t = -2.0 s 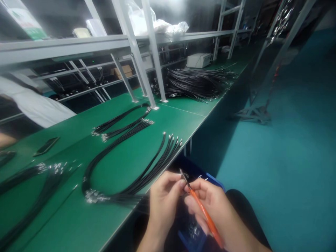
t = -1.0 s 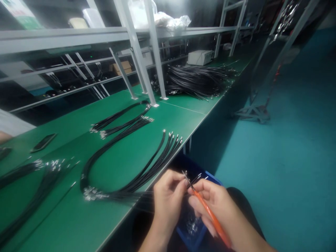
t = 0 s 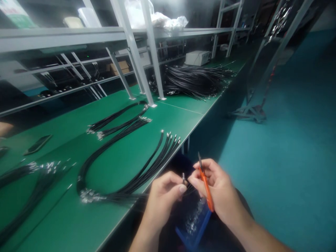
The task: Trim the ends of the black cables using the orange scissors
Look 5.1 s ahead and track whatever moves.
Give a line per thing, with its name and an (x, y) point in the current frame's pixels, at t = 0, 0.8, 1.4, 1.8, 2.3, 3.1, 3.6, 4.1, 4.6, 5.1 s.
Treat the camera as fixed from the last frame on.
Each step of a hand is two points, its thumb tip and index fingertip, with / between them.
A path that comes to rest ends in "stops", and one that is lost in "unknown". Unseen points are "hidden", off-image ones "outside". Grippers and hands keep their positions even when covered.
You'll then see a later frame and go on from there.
orange scissors: (206, 183) (203, 207) (203, 184) (199, 184) (213, 198) (210, 199) (202, 185) (204, 181) (215, 176) (212, 178)
black cable: (136, 197) (136, 198) (139, 196) (138, 196) (136, 197) (136, 197) (146, 197) hidden hidden hidden
black cable: hidden hidden hidden hidden hidden hidden hidden (139, 187) (141, 195) (141, 195)
left hand: (183, 188)/(180, 190) (183, 185)/(180, 187) (189, 184)/(190, 191) (186, 183)/(185, 189) (183, 182)/(178, 186) (183, 185)/(178, 188) (186, 185)/(189, 186) (158, 175)/(161, 176) (192, 177)/(193, 181) (192, 182)/(193, 185)
right hand: (185, 178)/(193, 170) (179, 201)/(183, 199) (190, 174)/(196, 166) (183, 181)/(191, 170) (201, 202)/(192, 196) (192, 201)/(191, 200) (188, 178)/(189, 170) (192, 175)/(194, 170) (197, 171)/(204, 163) (195, 171)/(201, 163)

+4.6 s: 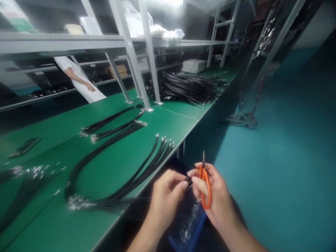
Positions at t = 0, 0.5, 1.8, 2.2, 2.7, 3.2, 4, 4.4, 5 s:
orange scissors: (205, 181) (202, 183) (188, 184) (186, 181) (186, 179) (181, 191) (188, 211) (188, 209) (192, 213)
black cable: (132, 201) (133, 200) (126, 203) (124, 203) (124, 203) (123, 204) (124, 203) stops
left hand: (184, 183)/(185, 186) (184, 187)/(185, 190) (165, 180)/(169, 177) (162, 181)/(167, 178) (171, 185)/(170, 190) (170, 187)/(169, 191) (166, 185)/(165, 187) (168, 185)/(167, 186) (167, 185)/(168, 189)
right hand: (189, 177)/(195, 168) (187, 176)/(193, 169) (176, 178)/(180, 172) (174, 175)/(179, 168) (171, 173)/(178, 164) (169, 184)/(173, 172) (165, 205)/(168, 199) (165, 203)/(169, 200) (168, 210)/(173, 205)

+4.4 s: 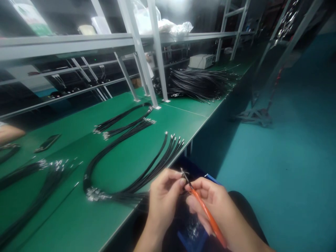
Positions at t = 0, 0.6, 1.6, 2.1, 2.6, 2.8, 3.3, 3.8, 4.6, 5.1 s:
orange scissors: (203, 205) (207, 210) (199, 186) (217, 203) (212, 196) (212, 201) (220, 192) (219, 183) (213, 184) (206, 183)
black cable: (140, 196) (140, 196) (141, 196) (138, 195) (139, 196) (139, 196) (151, 195) hidden hidden hidden
black cable: hidden hidden hidden hidden hidden hidden hidden (140, 186) (153, 208) (147, 204)
left hand: (181, 181)/(181, 182) (180, 181)/(181, 184) (186, 185)/(189, 188) (180, 181)/(179, 184) (182, 185)/(181, 189) (181, 185)/(180, 188) (191, 183)/(193, 184) (156, 171)/(157, 170) (197, 193)/(196, 191) unknown
right hand: (179, 198)/(182, 196) (182, 206)/(186, 200) (195, 181)/(189, 175) (197, 215)/(193, 199) (193, 202)/(189, 196) (194, 208)/(192, 201) (199, 190)/(198, 185) (200, 177)/(199, 172) (197, 179)/(203, 164) unknown

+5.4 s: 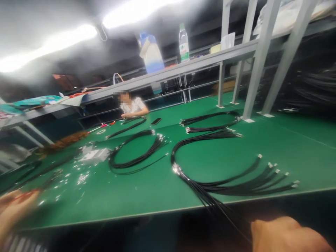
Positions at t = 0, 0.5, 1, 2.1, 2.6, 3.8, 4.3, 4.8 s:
black cable: (237, 206) (234, 197) (234, 199) (232, 197) (233, 196) (233, 195) (234, 198) (234, 198)

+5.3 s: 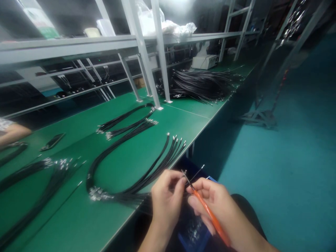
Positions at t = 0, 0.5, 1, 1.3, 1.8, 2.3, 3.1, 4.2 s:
orange scissors: (205, 206) (211, 183) (212, 185) (218, 204) (212, 200) (205, 187) (220, 180) (216, 184)
left hand: (179, 181)/(181, 182) (183, 182)/(187, 183) (183, 179)/(185, 183) (178, 179)/(180, 182) (178, 180)/(181, 183) (181, 181)/(183, 183) (194, 166)/(195, 168) (194, 184)/(196, 185)
right hand: (182, 197)/(186, 198) (193, 174)/(199, 168) (193, 180)/(198, 169) (199, 205)/(194, 198) (191, 199)/(191, 196) (191, 179)/(193, 170) (200, 174)/(204, 165) (199, 176)/(202, 169)

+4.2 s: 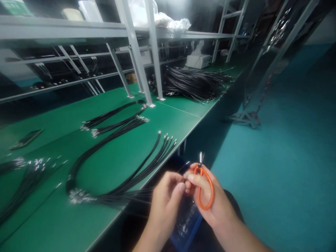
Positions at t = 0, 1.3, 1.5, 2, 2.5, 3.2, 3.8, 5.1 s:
orange scissors: (203, 183) (191, 180) (189, 178) (194, 183) (187, 189) (191, 209) (197, 210) (202, 194)
black cable: (132, 195) (125, 198) (124, 198) (125, 199) (123, 200) (127, 199) (128, 199) hidden
left hand: (182, 184)/(183, 185) (172, 182)/(173, 187) (174, 184)/(172, 190) (172, 186)/(168, 192) (170, 185)/(166, 191) (170, 185)/(170, 185) (170, 183)/(170, 183) (154, 174)/(156, 172)
right hand: (186, 176)/(190, 169) (175, 171)/(181, 166) (170, 170)/(180, 162) (176, 175)/(183, 167) (178, 185)/(177, 181) (168, 202)/(175, 196) (173, 206)/(180, 202) (183, 182)/(190, 181)

